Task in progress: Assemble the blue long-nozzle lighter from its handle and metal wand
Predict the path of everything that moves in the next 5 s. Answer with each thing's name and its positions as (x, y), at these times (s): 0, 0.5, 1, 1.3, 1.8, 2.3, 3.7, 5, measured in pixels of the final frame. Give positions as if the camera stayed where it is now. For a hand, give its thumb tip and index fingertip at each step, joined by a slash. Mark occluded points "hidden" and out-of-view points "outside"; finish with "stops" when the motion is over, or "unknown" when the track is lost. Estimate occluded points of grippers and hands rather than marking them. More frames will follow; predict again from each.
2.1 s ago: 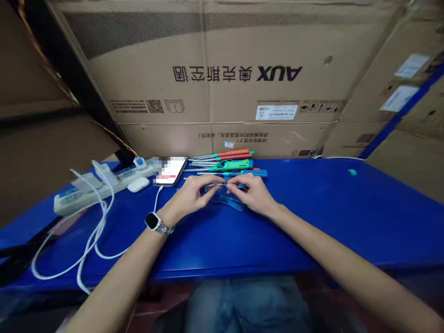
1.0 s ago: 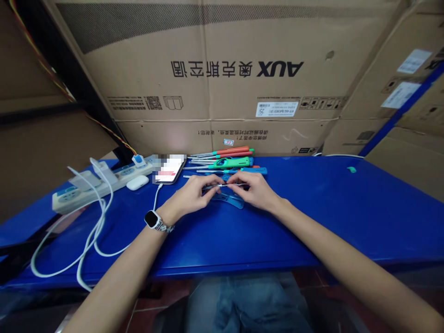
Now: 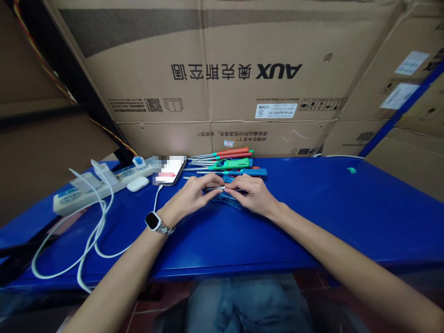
metal lighter wand: (216, 189) (206, 185) (200, 184) (198, 184) (196, 190) (197, 195) (172, 210) (173, 210)
left hand: (223, 191)/(223, 186) (216, 185)/(220, 182) (211, 184)/(214, 181) (209, 184)/(211, 181) (210, 189)/(209, 186) (205, 197)/(204, 196) (219, 214)/(226, 216) (220, 215)/(228, 214)
right hand: (226, 191)/(226, 194) (231, 196)/(226, 180) (227, 200)/(236, 193) (231, 203)/(231, 205) (233, 198)/(236, 195) (231, 204)/(230, 204) (236, 201)/(230, 203) (238, 205)/(233, 207)

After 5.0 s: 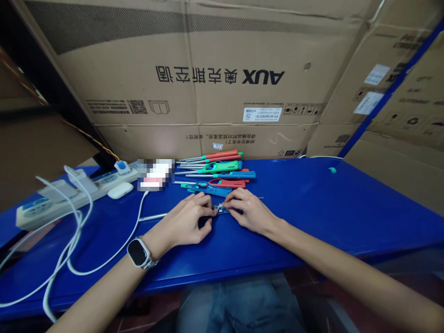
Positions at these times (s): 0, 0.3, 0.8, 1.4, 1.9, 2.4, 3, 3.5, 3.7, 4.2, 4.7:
blue lighter handle with inner mechanism: (223, 210) (223, 210) (222, 210) (223, 210) (221, 211) (218, 210) (215, 211) (215, 211) (215, 212) (215, 211) (209, 212)
metal lighter wand: (160, 216) (160, 216) (158, 215) (157, 216) (153, 217) (202, 208) (201, 209) (170, 221) (172, 220) (185, 211) (188, 210)
left hand: (210, 219)/(218, 218) (210, 220)/(216, 219) (211, 216)/(218, 215) (213, 215)/(220, 214) (213, 215)/(215, 206) (205, 208)/(206, 211) (203, 206)/(205, 211) (194, 212)/(194, 209) (191, 213)/(193, 214) stops
right hand: (228, 208)/(222, 211) (231, 210)/(220, 210) (232, 210)/(220, 211) (231, 209)/(220, 209) (232, 216)/(221, 209) (225, 208)/(223, 210) (217, 204)/(216, 208) (219, 205)/(216, 209) (219, 205)/(216, 209) (218, 205)/(215, 208) (199, 209)/(199, 209)

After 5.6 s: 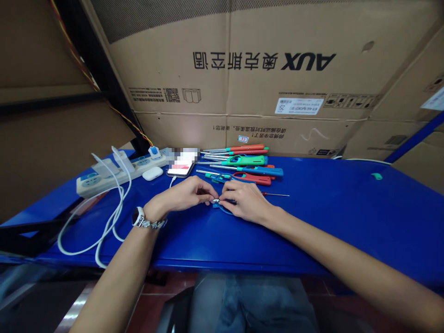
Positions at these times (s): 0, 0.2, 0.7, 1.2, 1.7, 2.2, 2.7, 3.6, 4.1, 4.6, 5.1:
blue lighter handle with inner mechanism: (229, 206) (230, 204) (230, 205) (229, 208) (230, 208) (234, 203) (234, 204) (235, 205) (243, 207) (238, 206) (239, 206)
metal lighter wand: (212, 202) (192, 212) (212, 199) (213, 199) (211, 197) (215, 198) (216, 200) (212, 200) (214, 201) (219, 203) (220, 201)
left hand: (215, 200)/(218, 203) (215, 200)/(218, 204) (217, 203)/(218, 199) (219, 201)/(219, 200) (220, 200)/(220, 196) (220, 201)/(219, 199) (218, 201)/(221, 202) (219, 204)/(219, 204) (220, 204)/(218, 205) (222, 203)/(218, 206) (227, 200)/(227, 204)
right hand: (220, 202)/(221, 203) (219, 203)/(219, 204) (220, 201)/(219, 201) (219, 201)/(224, 201) (220, 200)/(224, 200) (223, 204)/(223, 200) (224, 203)/(222, 202) (227, 202)/(225, 205) (243, 200)/(242, 199) (234, 200)/(233, 202) (238, 200)/(230, 201)

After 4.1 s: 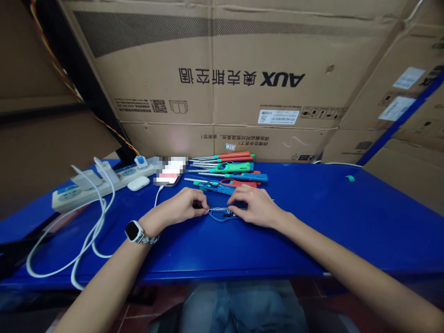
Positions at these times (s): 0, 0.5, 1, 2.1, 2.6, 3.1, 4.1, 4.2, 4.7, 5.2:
metal lighter wand: (201, 209) (206, 211) (207, 209) (167, 218) (166, 219) (170, 212) (195, 210) stops
blue handle cover half: (222, 188) (222, 188) (222, 188) (222, 188) (222, 188) (222, 188) (219, 179) (221, 178) (233, 184) (233, 184)
small green trigger piece: (205, 188) (205, 188) (205, 188) (205, 188) (205, 188) (205, 188) (205, 188) (206, 186) (217, 194) (224, 201)
left hand: (209, 211)/(207, 213) (211, 211)/(207, 214) (215, 207)/(215, 211) (212, 213)/(219, 213) (215, 213)/(221, 212) (221, 218)/(220, 212) (203, 189)/(204, 185) (206, 189)/(207, 186) (217, 191)/(220, 193) (219, 200)/(224, 199)
right hand: (231, 206)/(230, 206) (223, 207)/(222, 209) (226, 207)/(219, 208) (231, 206)/(227, 209) (231, 205)/(228, 208) (231, 206)/(228, 208) (229, 187)/(229, 187) (232, 186)/(231, 186) (224, 198)/(219, 190) (227, 202)/(227, 205)

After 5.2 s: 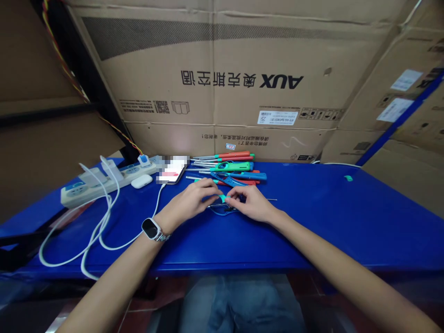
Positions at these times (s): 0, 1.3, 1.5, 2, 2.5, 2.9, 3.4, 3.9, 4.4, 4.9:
metal lighter wand: (210, 206) (169, 212) (167, 212) hidden hidden hidden hidden hidden hidden (205, 207)
small green trigger piece: (223, 198) (225, 209) (224, 209) (226, 206) stops
left hand: (219, 198)/(224, 197) (220, 205)/(223, 209) (220, 206)/(222, 207) (221, 204)/(219, 206) (220, 213)/(217, 216) (220, 213)/(217, 216) (220, 213)/(217, 216) (218, 212)/(219, 214) (215, 209)/(218, 211) (212, 208)/(216, 209)
right hand: (226, 200)/(227, 203) (236, 210)/(238, 218) (235, 210)/(238, 217) (224, 209)/(225, 208) (226, 208)/(223, 206) (227, 208)/(224, 206) (224, 209)/(225, 207) stops

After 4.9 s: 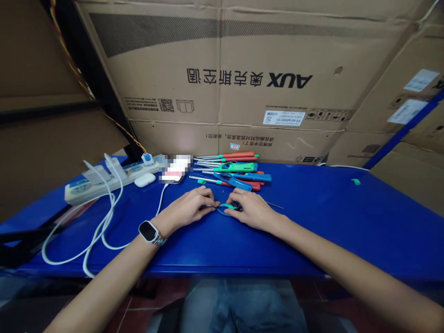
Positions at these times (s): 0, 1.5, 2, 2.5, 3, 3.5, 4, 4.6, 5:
blue handle cover half: (236, 182) (232, 181) (237, 201) (236, 208) (237, 208) (235, 207) stops
left hand: (215, 208)/(218, 210) (224, 184)/(229, 178) (219, 201)/(220, 196) (216, 208)/(220, 205) (216, 210)/(218, 207) (212, 210)/(214, 207) (216, 209)/(214, 208) (215, 209)/(215, 208) (216, 207)/(217, 203)
right hand: (225, 211)/(228, 207) (244, 183)/(240, 182) (243, 208)/(240, 199) (243, 213)/(239, 205) (242, 213)/(237, 205) (240, 213)/(235, 205) (240, 211)/(234, 204) (240, 212)/(235, 204) (240, 213)/(240, 204)

